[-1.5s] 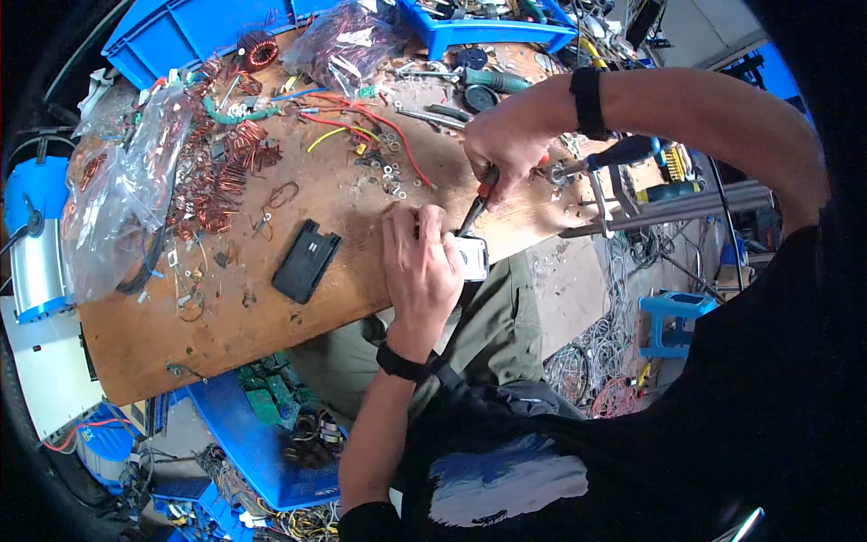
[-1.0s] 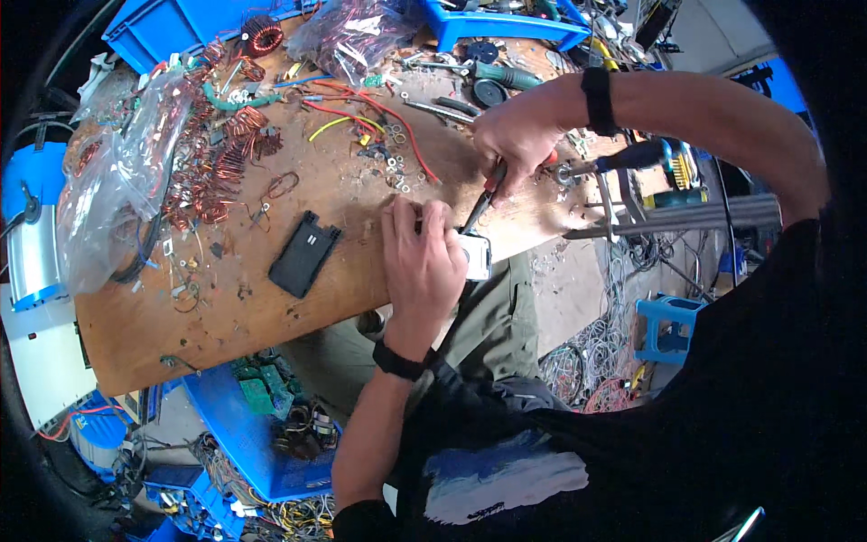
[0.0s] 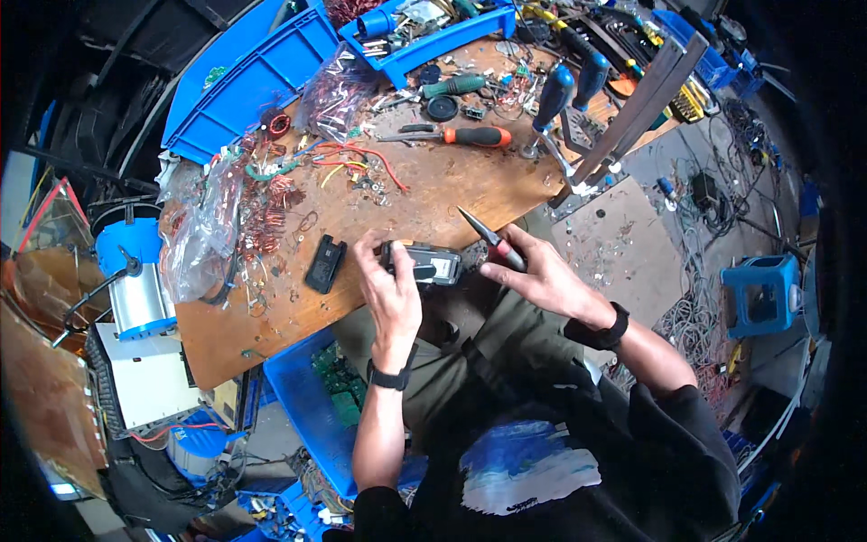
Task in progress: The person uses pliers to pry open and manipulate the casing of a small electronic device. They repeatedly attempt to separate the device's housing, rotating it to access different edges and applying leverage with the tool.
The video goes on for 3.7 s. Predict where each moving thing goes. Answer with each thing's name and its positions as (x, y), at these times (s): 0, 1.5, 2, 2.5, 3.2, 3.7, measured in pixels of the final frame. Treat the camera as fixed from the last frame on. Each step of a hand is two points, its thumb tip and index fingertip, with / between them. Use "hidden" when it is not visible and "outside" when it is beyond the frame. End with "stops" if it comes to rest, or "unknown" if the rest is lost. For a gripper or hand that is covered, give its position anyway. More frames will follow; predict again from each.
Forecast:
red and grey needle-nose pliers: (496, 243) (492, 242) (487, 274) (501, 264) stops
small grey and black electronic device: (423, 263) (441, 295) (455, 296) (476, 295) stops
short dark trim strip: hidden hidden hidden (496, 346) (480, 339) (481, 344)
left hand: (395, 245)/(380, 232) (434, 291)/(400, 270) (461, 298)/(433, 263) (471, 292)/(444, 257) (419, 279)/(440, 263) (428, 265)/(456, 268)
right hand: (487, 271)/(507, 255) (467, 277)/(481, 264) (478, 316)/(465, 285) (491, 299)/(479, 278) (480, 319)/(478, 276) (489, 311)/(477, 275)

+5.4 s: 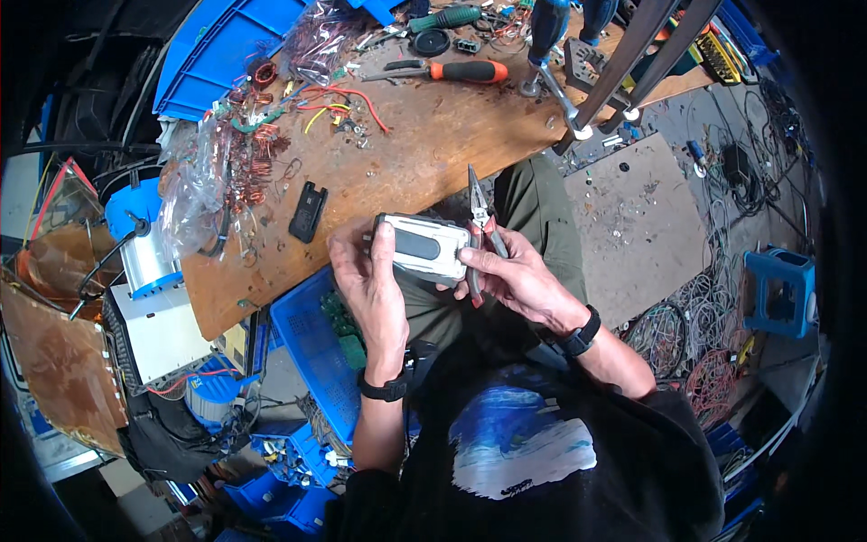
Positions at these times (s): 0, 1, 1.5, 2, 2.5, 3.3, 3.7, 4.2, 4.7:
red and grey needle-nose pliers: (482, 224) (483, 218) (482, 216) (487, 209) (486, 210) (470, 201) (469, 203) (482, 197) (462, 196)
small grey and black electronic device: (421, 248) (430, 237) (427, 237) (431, 231) (430, 242) (431, 246) (427, 249) (420, 239) (396, 203)
short dark trim strip: hidden (430, 271) (412, 242) (405, 227) (349, 234) (364, 218) (364, 218) (364, 218) hidden
left hand: (374, 229)/(371, 219) (416, 250)/(387, 205) (428, 254)/(386, 203) (409, 249)/(382, 210) (359, 238)/(344, 211) (425, 275)/(407, 246) (422, 280)/(402, 250) (410, 267)/(390, 240) (399, 225)/(381, 204)
right hand: (467, 253)/(458, 244) (482, 226)/(457, 230) (482, 228)/(460, 233) (483, 220)/(470, 224) (478, 225)/(470, 228) (476, 206)/(461, 222) (473, 208)/(458, 230) (477, 215)/(472, 224) (490, 208)/(484, 184)

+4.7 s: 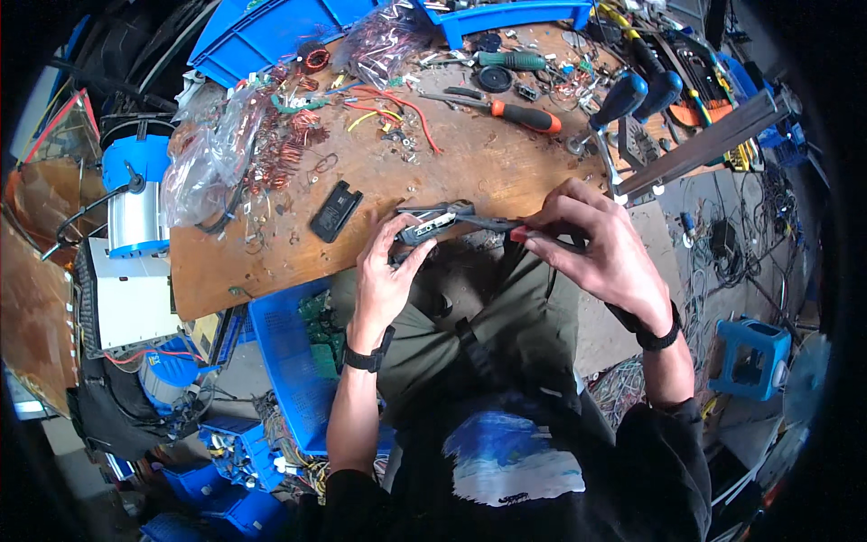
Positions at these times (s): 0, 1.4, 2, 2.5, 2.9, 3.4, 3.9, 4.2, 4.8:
red and grey needle-nose pliers: (516, 232) (447, 209) (462, 222) (467, 238) (475, 244) (419, 200) (438, 234) (446, 220) (444, 211)
small grey and black electronic device: (431, 224) (435, 206) (438, 211) (440, 212) (440, 212) (426, 202) (441, 206) (440, 208) (431, 200)
left hand: (428, 245)/(416, 220) (425, 202)/(412, 202) (431, 206)/(420, 204) (428, 215)/(432, 199) (429, 217)/(435, 196) (422, 190)/(420, 193) (433, 210)/(425, 199) (434, 210)/(427, 202) (417, 206)/(419, 200)
right hand: (540, 247)/(537, 225) (465, 225)/(464, 204) (461, 236)/(477, 222) (473, 257)/(477, 236) (475, 266)/(477, 244) (417, 218)/(439, 198) (446, 249)/(444, 232) (457, 230)/(458, 218) (460, 237)/(450, 206)

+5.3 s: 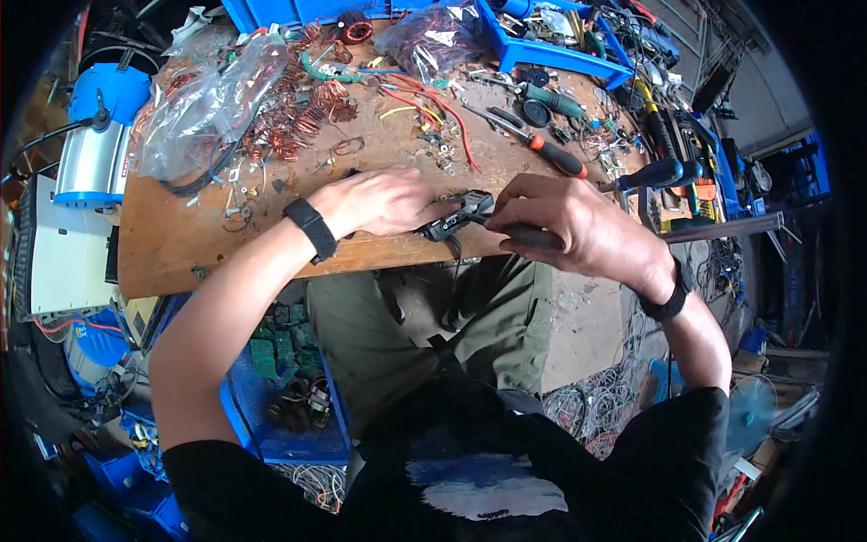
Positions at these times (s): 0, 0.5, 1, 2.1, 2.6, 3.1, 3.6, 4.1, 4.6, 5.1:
red and grey needle-nose pliers: (508, 229) (499, 245) (500, 248) (504, 255) (506, 220) (500, 202) (488, 217) (524, 261) (530, 268) (530, 274)
small grey and black electronic device: (457, 215) (454, 224) (452, 215) (442, 216) (442, 205) (441, 217) (423, 219) (420, 248) (465, 279) (475, 293)
flat black plastic cover: (351, 175) (350, 196) stops
long black trim strip: (454, 248) (459, 254) hidden (449, 264) (448, 247) (477, 237) (482, 228) (487, 218) (504, 235) hidden
left hand: (443, 215)/(443, 209) (433, 225)/(430, 221) (449, 212)/(407, 219) (434, 229)/(404, 216) (413, 214)/(432, 199) (431, 234)/(413, 230) (432, 224)/(412, 257) (415, 247)/(444, 271) (459, 290)/(480, 299) (470, 308)/(472, 314)
right hand: (516, 250)/(507, 225) (515, 286)/(496, 261) (506, 278)/(502, 255) (519, 252)/(505, 245) (512, 228)/(507, 222) (514, 191)/(519, 192) (507, 224)/(502, 212) (566, 276)/(532, 260) (504, 327)/(519, 267) (515, 318)/(514, 277)

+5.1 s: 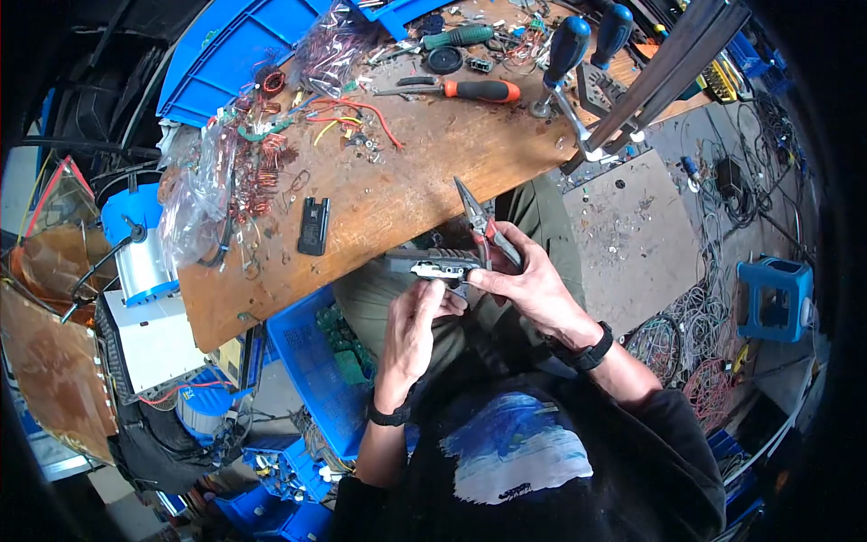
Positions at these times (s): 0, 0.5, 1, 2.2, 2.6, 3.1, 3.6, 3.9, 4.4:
red and grey needle-nose pliers: (482, 228) (481, 238) (480, 243) (487, 242) (484, 245) (491, 246) (485, 248) (488, 236) (487, 235)
small grey and black electronic device: (433, 266) (434, 278) (434, 274) (439, 290) (439, 289) (439, 294) (436, 283) (431, 284) (448, 286)
left hand: (433, 281)/(450, 284) (403, 279)/(391, 244) (217, 424)/(199, 442) (414, 308)/(385, 265) (402, 299)/(396, 260) (399, 303)/(400, 270) (444, 295)/(391, 248) (459, 289)/(414, 246) (473, 292)/(423, 241)
right hand: (469, 280)/(476, 234) (473, 285)/(475, 245) (482, 276)/(478, 243) (478, 305)/(477, 245) (478, 298)/(480, 245) (478, 310)/(485, 245) (477, 302)/(480, 253) (475, 288)/(481, 237) (470, 280)/(478, 241)

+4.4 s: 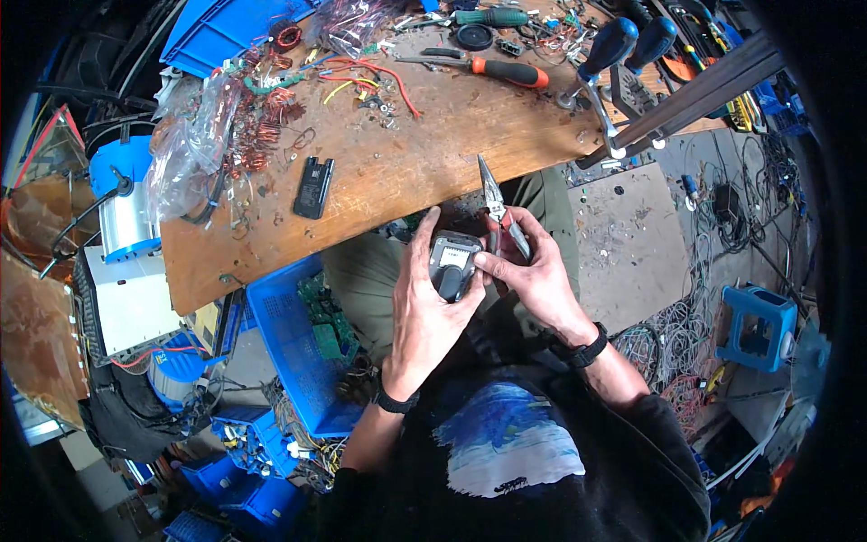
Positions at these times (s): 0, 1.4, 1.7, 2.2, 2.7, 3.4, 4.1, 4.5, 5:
red and grey needle-nose pliers: (499, 217) (497, 214) (496, 216) (497, 220) (495, 224) (496, 229) (520, 270) (519, 268) (502, 235)
small grey and black electronic device: (452, 264) (457, 277) (452, 282) (445, 285) (437, 284) (440, 292) (399, 282) (393, 282) (426, 273)
left hand: (478, 273)/(433, 214) (478, 298)/(455, 251) (470, 304)/(453, 251) (465, 310)/(456, 246) (417, 298)/(460, 255) (425, 313)/(459, 244) (412, 319)/(389, 239) (396, 315)/(370, 232) (438, 297)/(403, 238)
right hand: (477, 260)/(488, 221) (476, 252)/(486, 218) (475, 259)/(482, 225) (485, 261)/(486, 227) (490, 261)/(483, 227) (491, 265)/(482, 228) (521, 295)/(513, 267) (513, 303)/(512, 278) (480, 296)/(482, 238)

